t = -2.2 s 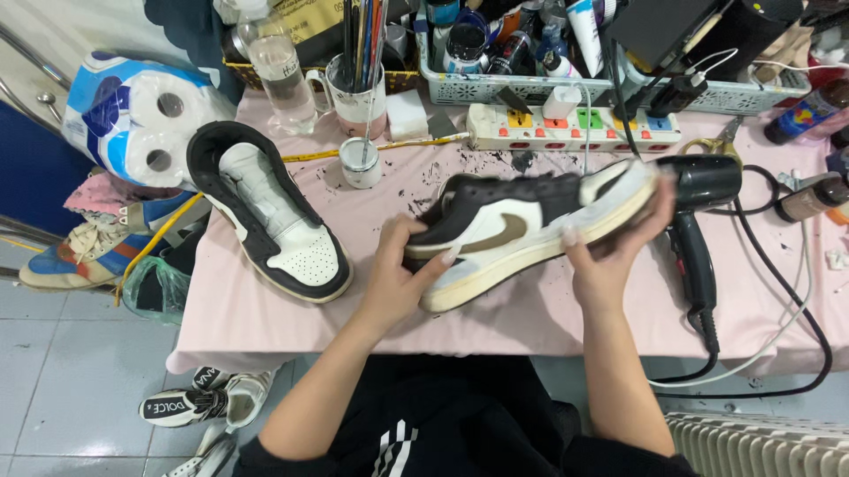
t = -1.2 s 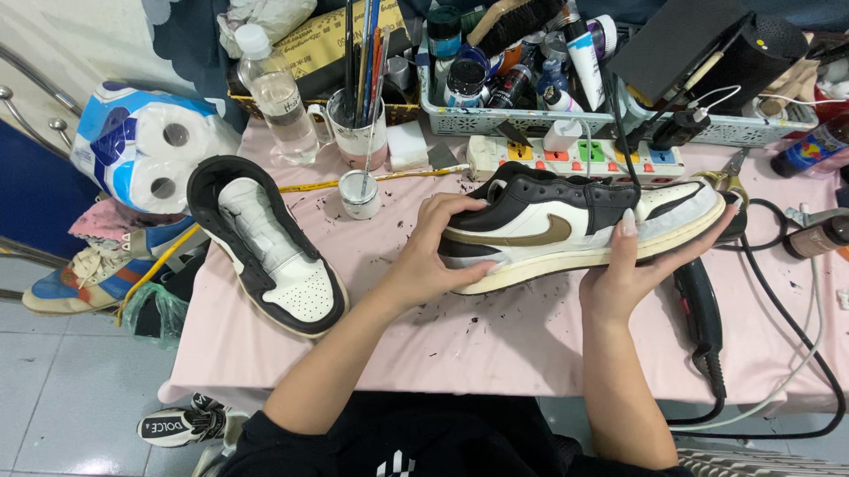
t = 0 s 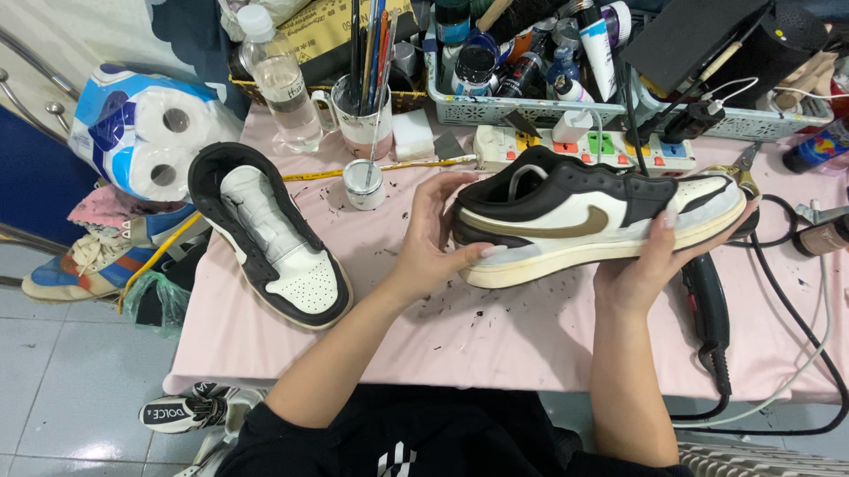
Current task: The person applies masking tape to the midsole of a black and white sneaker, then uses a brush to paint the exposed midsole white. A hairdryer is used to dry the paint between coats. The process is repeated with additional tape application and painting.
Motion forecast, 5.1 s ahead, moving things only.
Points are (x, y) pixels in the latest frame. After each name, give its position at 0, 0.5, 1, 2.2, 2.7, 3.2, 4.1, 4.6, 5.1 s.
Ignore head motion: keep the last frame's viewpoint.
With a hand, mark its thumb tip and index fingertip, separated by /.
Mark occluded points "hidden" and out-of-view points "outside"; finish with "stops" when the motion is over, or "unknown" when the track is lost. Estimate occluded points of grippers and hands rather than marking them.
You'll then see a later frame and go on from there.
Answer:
black and white sneaker with brown swoosh and taped edge: (590, 219) (591, 218) (589, 229) (600, 225) (563, 242) (578, 246) (604, 254) (605, 251) (600, 245)
left hand: (494, 253)/(461, 174) (496, 267)/(488, 195) (497, 294)/(483, 183) (495, 273)/(467, 197) (471, 266)/(483, 273) (469, 251)/(465, 227) (468, 226)/(451, 178) (533, 250)/(461, 177) (532, 247)/(456, 176)
right hand: (663, 219)/(742, 208) (676, 212)/(673, 179) (665, 217)/(681, 183) (682, 271)/(706, 215) (699, 218)/(648, 178) (737, 256)/(692, 185) (774, 285)/(720, 241) (763, 306)/(719, 244) (762, 300)/(710, 238)

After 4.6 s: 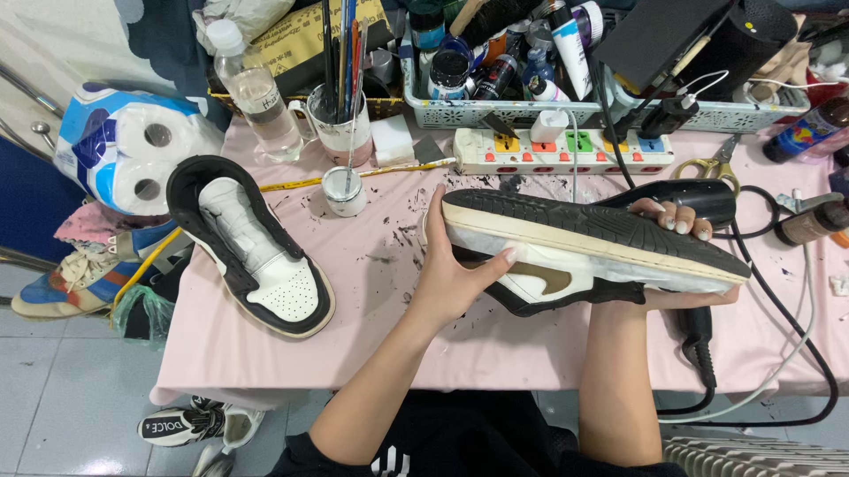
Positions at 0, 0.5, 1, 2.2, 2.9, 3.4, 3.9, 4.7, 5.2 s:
black and white sneaker with brown swoosh and taped edge: (584, 252) (578, 247) (580, 249) (583, 244) (584, 245) (491, 186) (542, 222) (566, 189) (666, 174)
roll of masking tape: (438, 229) (438, 229) (438, 229) (438, 229) (438, 229) (438, 229) (438, 229) (462, 205) (471, 196)
left hand: (511, 254)/(437, 184) (510, 251)/(433, 183) (496, 243)/(444, 182) (473, 232)/(457, 181) (473, 233)/(459, 179) (484, 235)/(425, 139) (552, 276)/(556, 181) (479, 212)/(474, 167) (469, 230)/(471, 215)
right hand: (743, 301)/(696, 240) (741, 295)/(687, 235) (737, 288)/(690, 235) (720, 279)/(678, 217) (712, 270)/(677, 198) (634, 203)/(639, 176) (581, 236)/(611, 171) (559, 245)/(630, 124) (784, 201)/(758, 129)

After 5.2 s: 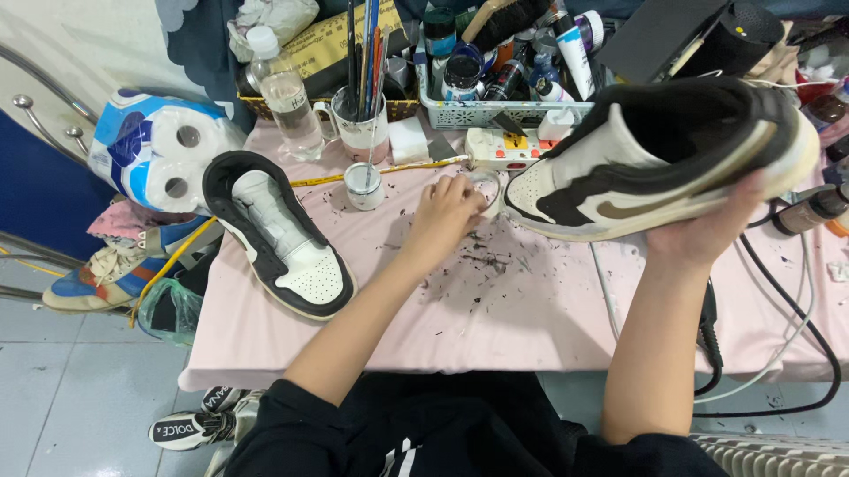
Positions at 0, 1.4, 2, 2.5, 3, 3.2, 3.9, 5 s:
black and white sneaker with brown swoosh and taped edge: (657, 162) (584, 199) (472, 227) (464, 215) (460, 219) (468, 220) (531, 205) (519, 235)
roll of masking tape: (478, 192) (468, 77) stops
left hand: (476, 224)/(478, 209) (474, 94)/(470, 67) (437, 204)/(463, 217) (430, 208)/(430, 193) (424, 213)/(430, 198) (436, 220)/(439, 192) (453, 238)/(446, 226) (445, 246)/(443, 206)
right hand: (760, 180)/(737, 120) (672, 242)/(678, 172) (487, 307)/(488, 293) (546, 205)/(543, 189) (520, 219)/(538, 180) (501, 236)/(521, 194) (532, 223)/(530, 204) (582, 210)/(545, 204)

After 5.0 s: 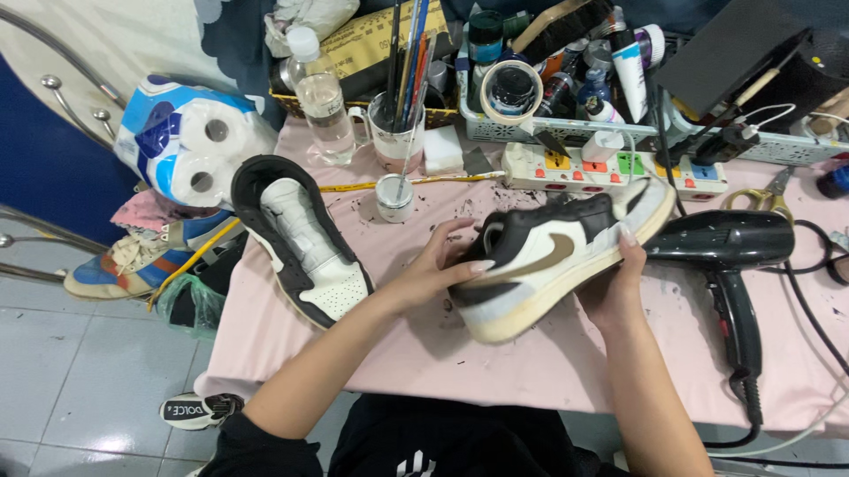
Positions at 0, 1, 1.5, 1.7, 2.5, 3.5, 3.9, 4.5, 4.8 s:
black and white sneaker with brown swoosh and taped edge: (557, 258) (356, 189) (447, 187) (478, 191) (482, 202) (487, 205) (482, 193) (472, 185) (475, 185)
small jar of white paint: (394, 197) (487, 209) (536, 215) stops
thin silver-handled paintbrush: (410, 146) (500, 164) (551, 174) (570, 172) (598, 194) (623, 266) (622, 272) (580, 285) (566, 298)
left hand: (479, 270)/(475, 222) (337, 239)/(317, 204) (434, 219)/(417, 192) (467, 218)/(452, 194) (472, 229)/(456, 203) (468, 226)/(451, 195) (460, 224)/(444, 195) (456, 216)/(438, 189) (458, 217)/(439, 188)
right hand: (628, 237)/(584, 223) (397, 197)/(411, 165) (526, 228)/(565, 177) (537, 229)/(579, 182) (588, 197)/(593, 196) (586, 250)/(595, 252) (591, 258)/(599, 253) (550, 262)/(560, 260) (537, 275)/(550, 282)

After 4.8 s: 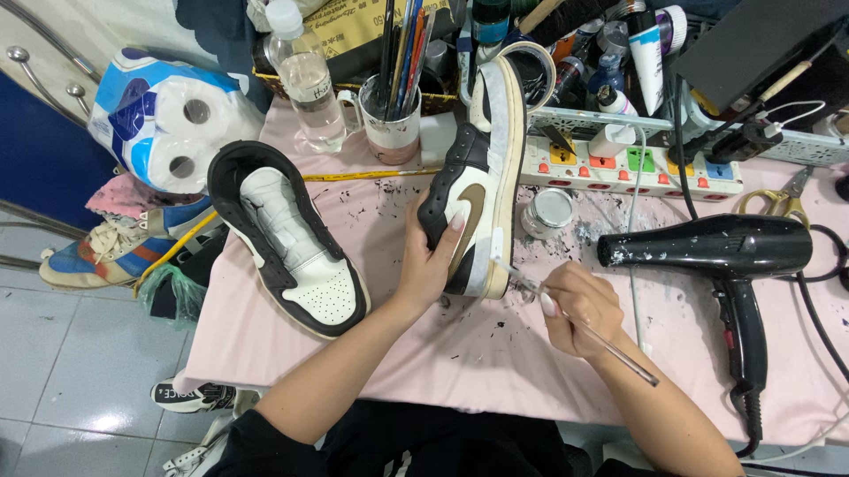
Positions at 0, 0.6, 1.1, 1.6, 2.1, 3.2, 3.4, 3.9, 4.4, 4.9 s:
thin silver-handled paintbrush: (574, 321) (583, 323) (579, 321) (591, 304) (566, 285) (570, 327) (592, 317) (545, 361) (573, 340) (561, 327)
right hand: (542, 288)/(556, 296) (547, 286)/(558, 298) (547, 283)/(556, 295) (560, 278)/(565, 291) (541, 257)/(556, 276) (542, 306)/(543, 322) (558, 286)/(569, 298) (528, 339)/(533, 351) (524, 316)/(539, 333) (525, 317)/(540, 320)

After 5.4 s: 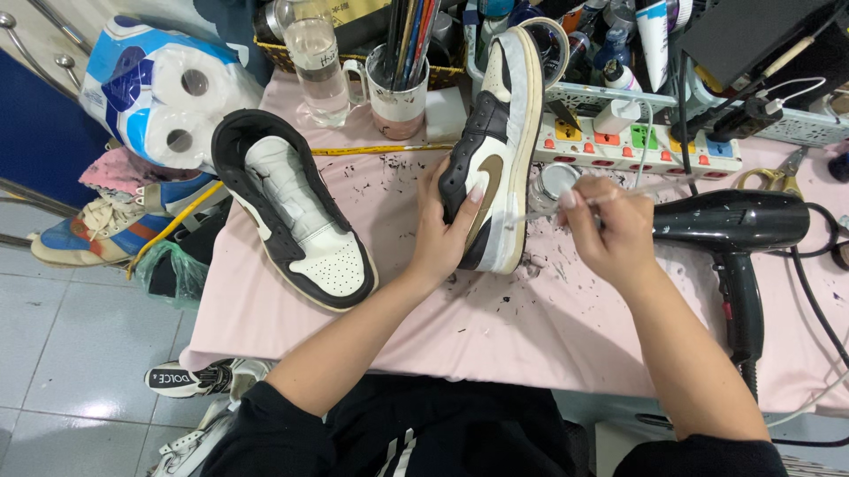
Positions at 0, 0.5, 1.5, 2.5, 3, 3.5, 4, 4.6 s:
thin silver-handled paintbrush: (594, 201) (614, 217) (655, 179) (582, 257) (642, 294) (578, 333) (611, 235) (602, 336)
right hand: (567, 192)/(574, 203) (580, 183)/(585, 192) (616, 150)/(619, 159) (559, 229)/(569, 236) (597, 246)/(595, 250) (560, 295)/(566, 305) (583, 192)/(586, 200) (567, 284)/(557, 295)

